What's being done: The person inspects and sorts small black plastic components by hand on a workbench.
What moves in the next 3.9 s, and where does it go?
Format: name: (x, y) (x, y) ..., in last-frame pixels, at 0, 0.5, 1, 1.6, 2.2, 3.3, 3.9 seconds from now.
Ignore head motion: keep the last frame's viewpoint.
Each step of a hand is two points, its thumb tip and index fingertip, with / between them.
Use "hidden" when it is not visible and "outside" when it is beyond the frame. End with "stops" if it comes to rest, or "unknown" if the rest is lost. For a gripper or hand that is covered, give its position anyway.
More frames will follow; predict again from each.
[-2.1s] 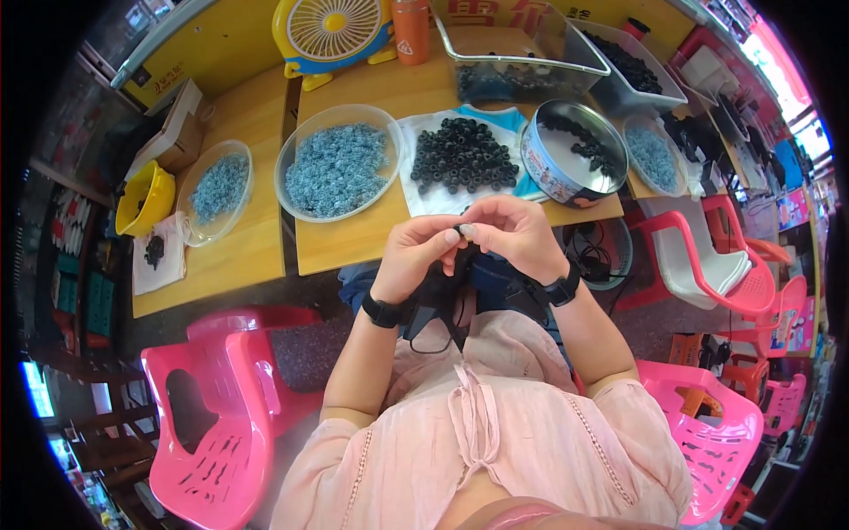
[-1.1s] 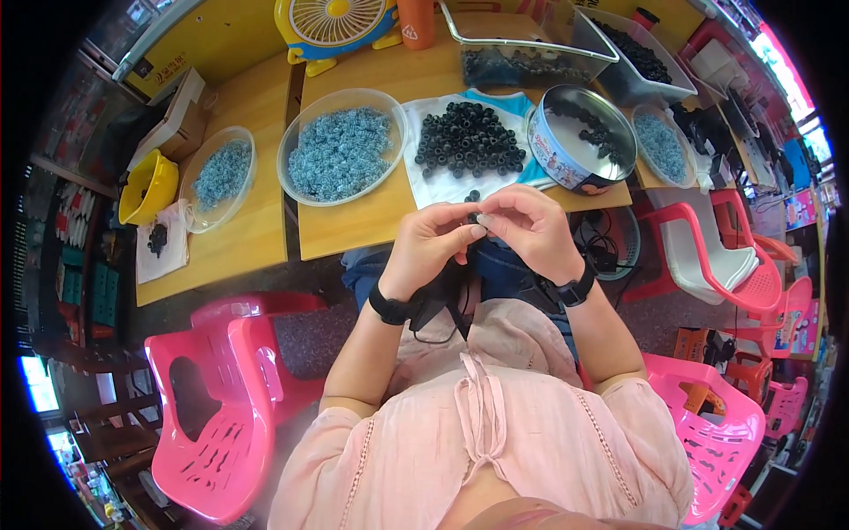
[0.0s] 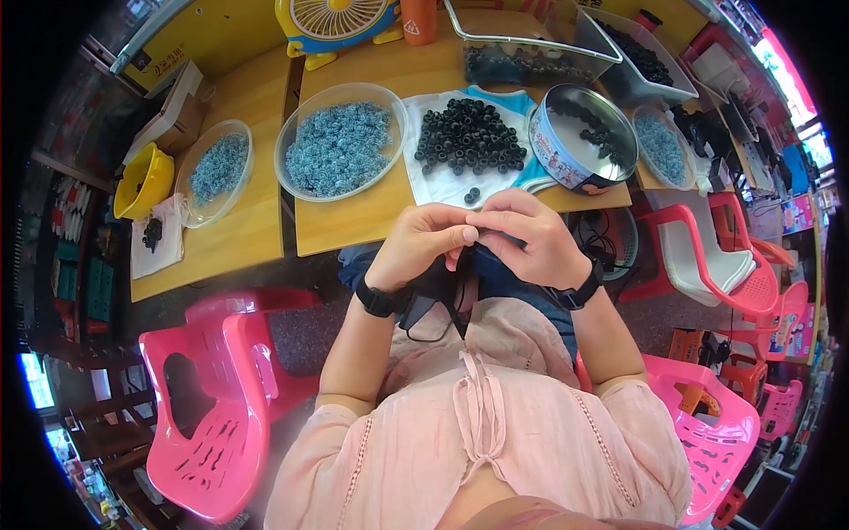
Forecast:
small black plastic wheel with blue insert: (475, 232) (437, 189) (434, 183) (439, 183) (440, 187) (451, 208) hidden
left hand: (475, 230)/(483, 224) (443, 196)/(446, 185) (438, 192)/(439, 176) (443, 193)/(443, 175) (446, 196)/(444, 176) (460, 218)/(462, 198) (462, 218)/(469, 194)
right hand: (488, 233)/(480, 221) (467, 157)/(463, 152) (462, 144)/(459, 140) (453, 172)/(449, 170) (456, 181)/(452, 175) (464, 200)/(455, 206) (513, 181)/(507, 184)

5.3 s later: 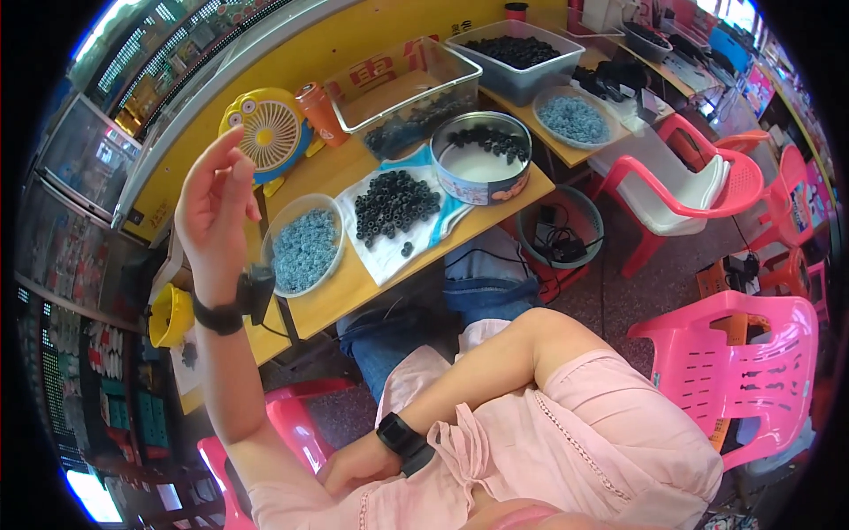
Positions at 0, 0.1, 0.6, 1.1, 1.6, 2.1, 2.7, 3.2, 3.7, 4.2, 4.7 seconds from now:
left hand: (239, 167)/(235, 129) (244, 172)/(239, 134) (247, 193)/(240, 156) (268, 220)/(260, 181) (298, 276)/(292, 260) (338, 236)/(341, 224) (329, 249)/(329, 240) (337, 245)/(337, 243) (315, 231)/(318, 229) (369, 261)/(373, 250) (383, 225)/(385, 220)
right hand: (325, 498)/(307, 504) (331, 500)/(315, 503) (334, 511)/(303, 497) outside (382, 472)/(379, 468) (446, 324)/(439, 330) (432, 306)/(428, 312) unknown

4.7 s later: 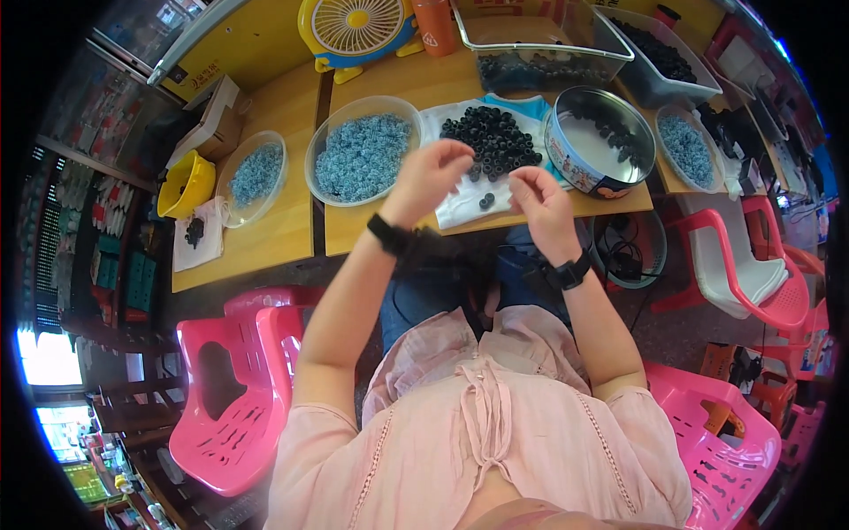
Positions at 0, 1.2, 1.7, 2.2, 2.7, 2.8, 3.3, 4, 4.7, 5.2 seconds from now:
small black plastic ring: hidden (459, 184) (456, 185) (458, 185) (458, 195) (459, 192) (453, 185) (459, 192) (460, 197) (436, 181)
left hand: (470, 162)/(472, 157) (450, 181)/(458, 175) (446, 189)/(456, 175) (448, 187)/(458, 174) (455, 195)/(465, 186) (454, 194)/(462, 184) (451, 192)/(457, 178) (455, 199)/(463, 182) (456, 202)/(465, 189) (431, 187)/(441, 170)
right hand: (513, 183)/(510, 180) (508, 173)/(504, 168) (517, 190)/(516, 184) (498, 186)/(495, 176) (467, 195)/(465, 189) (470, 195)/(468, 188) (513, 175)/(508, 170) (475, 195)/(475, 188) (467, 195)/(465, 189) (476, 168)/(474, 165)

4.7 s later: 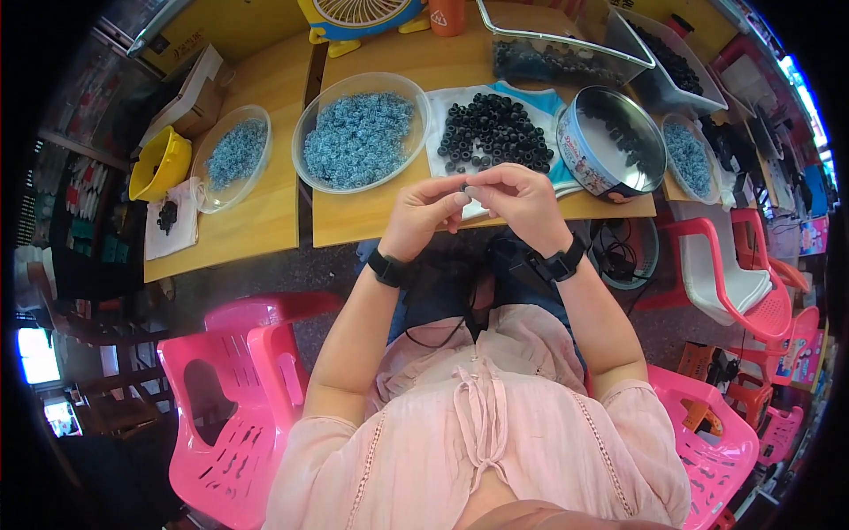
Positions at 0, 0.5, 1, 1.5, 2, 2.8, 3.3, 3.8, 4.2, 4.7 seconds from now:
small black plastic ring: (466, 191) (440, 171) (450, 176) (461, 183) (468, 189) (478, 223) hidden hidden hidden hidden
small black plastic ring: hidden hidden hidden hidden hidden hidden hidden hidden (484, 159) (448, 178)
left hand: (462, 195)/(470, 181) (434, 177)/(446, 159) (445, 183)/(453, 166) (456, 190)/(465, 174) (464, 201)/(470, 181) (482, 234)/(492, 213) (466, 210)/(468, 198) (460, 207)/(464, 199) (456, 198)/(457, 192) (444, 182)/(451, 179)
right hand: (476, 190)/(473, 183) (485, 160)/(482, 157) (473, 165)/(470, 161) (474, 178)/(472, 176) (485, 183)/(479, 183) (493, 214)/(482, 223) (613, 131)/(616, 117) (491, 150)/(487, 151) (481, 162)/(483, 159) (463, 175)/(453, 161)

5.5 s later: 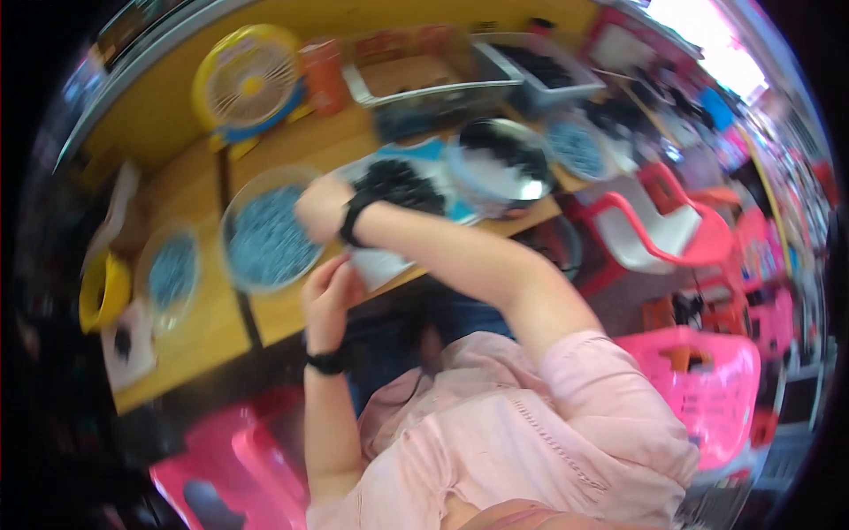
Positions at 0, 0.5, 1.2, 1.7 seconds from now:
right hand: (320, 223)/(323, 219) (318, 219)/(313, 219) (380, 255)/(373, 245) (382, 270)/(365, 262)

